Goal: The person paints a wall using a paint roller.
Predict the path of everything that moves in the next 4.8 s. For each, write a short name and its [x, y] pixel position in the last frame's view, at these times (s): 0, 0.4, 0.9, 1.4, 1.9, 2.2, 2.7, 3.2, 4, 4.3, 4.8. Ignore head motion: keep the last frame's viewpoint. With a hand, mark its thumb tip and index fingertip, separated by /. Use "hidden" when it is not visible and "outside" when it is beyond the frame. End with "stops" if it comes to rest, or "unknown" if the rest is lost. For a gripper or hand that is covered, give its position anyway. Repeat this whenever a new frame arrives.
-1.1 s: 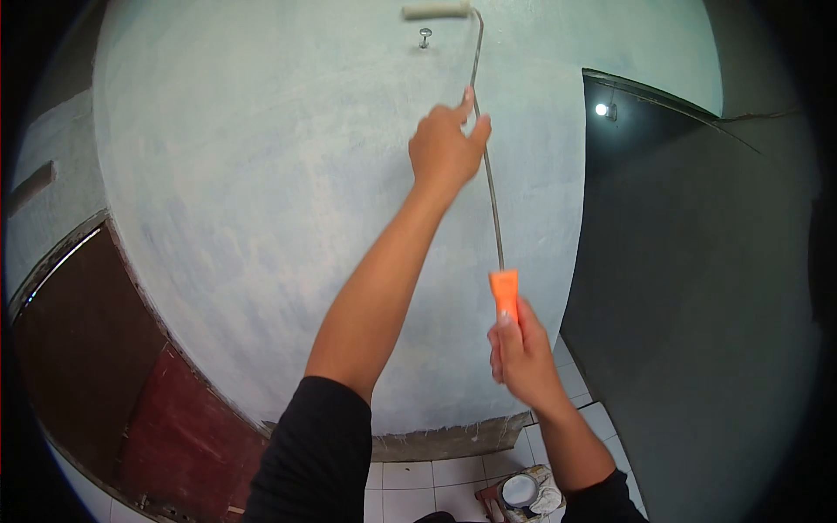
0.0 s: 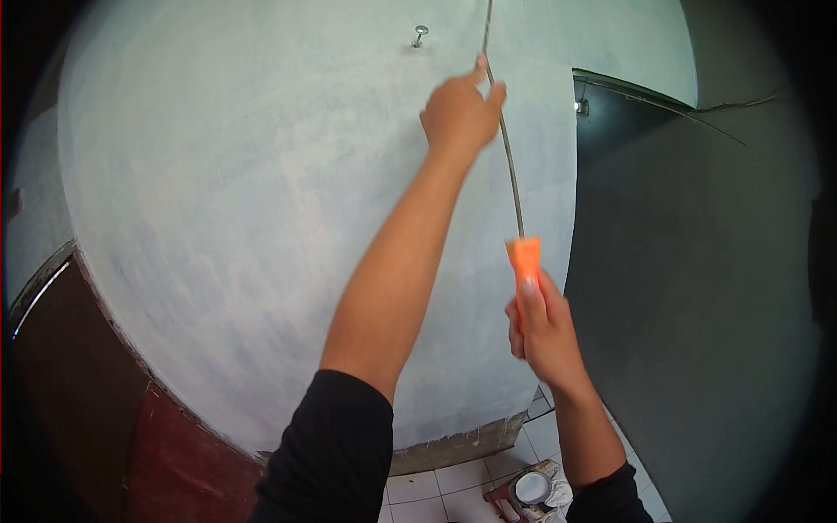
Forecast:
long paint roller with orange handle: [506, 141] [519, 190] [524, 253] [534, 158] [530, 252] [535, 267] [539, 121] [538, 222] [515, 330] [518, 231] [505, 373]
left hand: [499, 87]/[479, 63] [516, 141]/[497, 113] [525, 232]/[513, 198] [525, 112]/[503, 82] [528, 224]/[517, 188] [532, 244]/[523, 210] [527, 71]/[503, 47] [536, 193]/[520, 161] [519, 312]/[509, 281] [516, 205]/[501, 168] [508, 358]/[496, 331]
right hand: [526, 279]/[507, 274] [533, 325]/[520, 315] [531, 379]/[524, 361] [557, 283]/[542, 280] [539, 372]/[529, 356] [546, 382]/[535, 370] [573, 237]/[556, 256] [558, 339]/[545, 329] [522, 422]/[518, 405] [536, 353]/[527, 340] [517, 450]/[515, 435]

